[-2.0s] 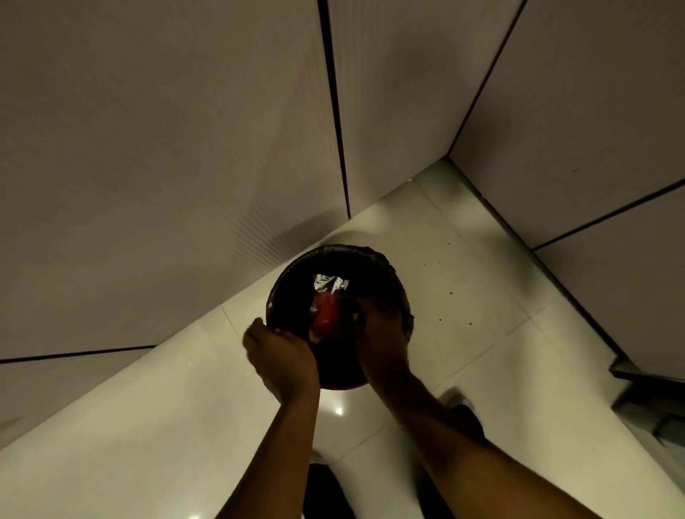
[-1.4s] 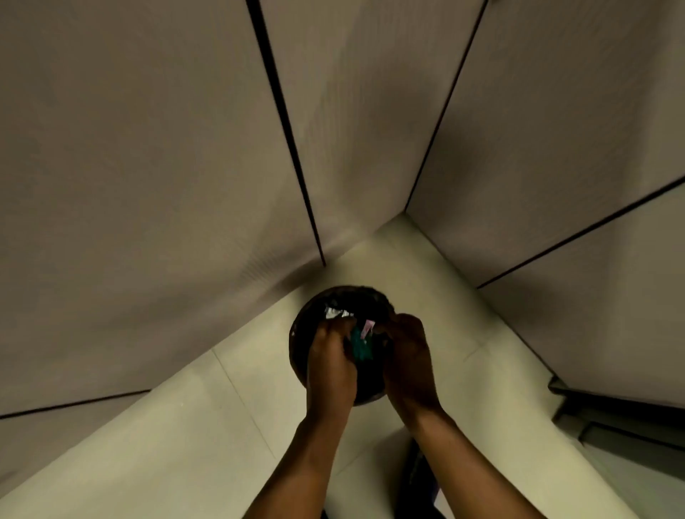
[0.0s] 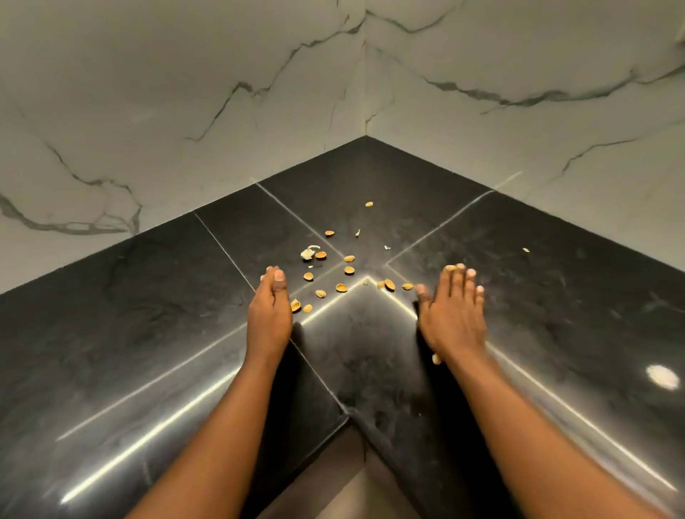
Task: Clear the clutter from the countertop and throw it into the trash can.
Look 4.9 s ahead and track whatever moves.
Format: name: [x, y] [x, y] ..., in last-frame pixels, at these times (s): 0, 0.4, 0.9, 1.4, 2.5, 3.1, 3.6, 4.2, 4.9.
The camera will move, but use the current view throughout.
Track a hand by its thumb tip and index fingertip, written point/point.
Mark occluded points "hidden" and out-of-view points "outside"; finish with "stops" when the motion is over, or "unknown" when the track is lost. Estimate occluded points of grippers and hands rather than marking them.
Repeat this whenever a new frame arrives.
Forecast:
bunch of nut shells and peel scraps: [334, 274] [314, 255] [304, 253] [233, 304] [226, 304] [229, 303] [232, 303] [224, 304] [238, 299]
left hand: [280, 272]/[278, 264] [225, 285]/[247, 269] [212, 289]/[249, 274] [213, 293]/[234, 278] [199, 296]/[221, 279] [209, 294]/[231, 274] [210, 291]/[231, 273] [204, 292]/[221, 273] [220, 288]/[236, 273]
right hand: [425, 284]/[455, 266] [288, 299]/[304, 268] [300, 292]/[293, 296] [239, 267]/[232, 266] [290, 319]/[267, 308] [216, 310]/[209, 306] [303, 323]/[346, 290] [280, 336]/[271, 332] [240, 277]/[223, 277]

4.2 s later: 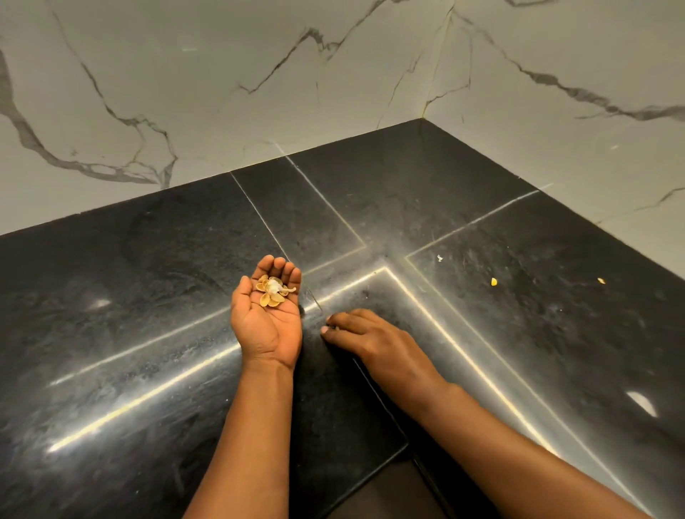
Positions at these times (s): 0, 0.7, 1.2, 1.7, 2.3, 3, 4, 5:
bunch of nut shells and peel scraps: [273, 291] [285, 286] [278, 287] [264, 325] [300, 326] [247, 344] [393, 324] [446, 301]
left hand: [252, 275]/[276, 257] [268, 271]/[290, 259] [263, 271]/[283, 258] [259, 309]/[268, 301] [291, 308]/[301, 304] [240, 328]/[258, 314] [393, 307]/[419, 301] [453, 278]/[479, 277]
right hand: [339, 342]/[323, 332] [303, 267]/[283, 264] [344, 317]/[376, 287] [349, 342]/[354, 346] [301, 317]/[299, 310] [354, 389]/[342, 376] [507, 287]/[498, 283] [620, 284]/[613, 288]

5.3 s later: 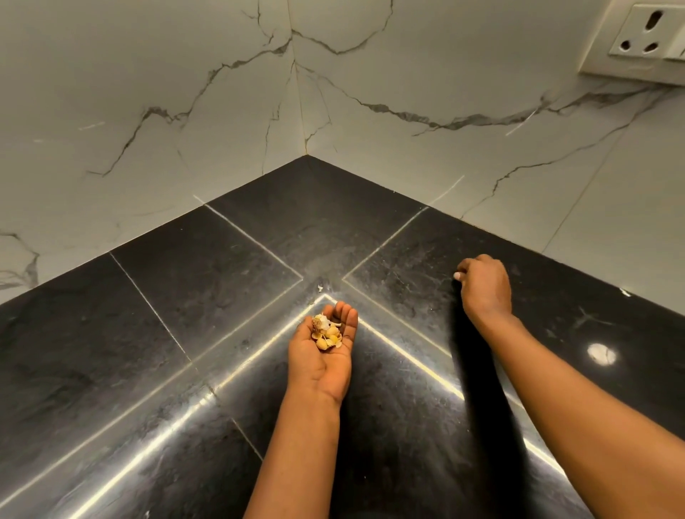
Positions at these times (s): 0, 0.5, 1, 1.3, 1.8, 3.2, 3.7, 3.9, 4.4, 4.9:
bunch of nut shells and peel scraps: [326, 333] [330, 334] [278, 344] [308, 346] [445, 360] outside outside outside outside outside
left hand: [317, 316]/[338, 307] [324, 316]/[341, 310] [267, 327]/[283, 315] [297, 327]/[314, 319] [441, 340]/[461, 333] outside unknown
right hand: [470, 274]/[467, 280] [343, 335]/[339, 328] [327, 288]/[322, 286] [343, 306]/[339, 308] [638, 311]/[626, 299] [325, 338]/[327, 304] outside outside outside outside

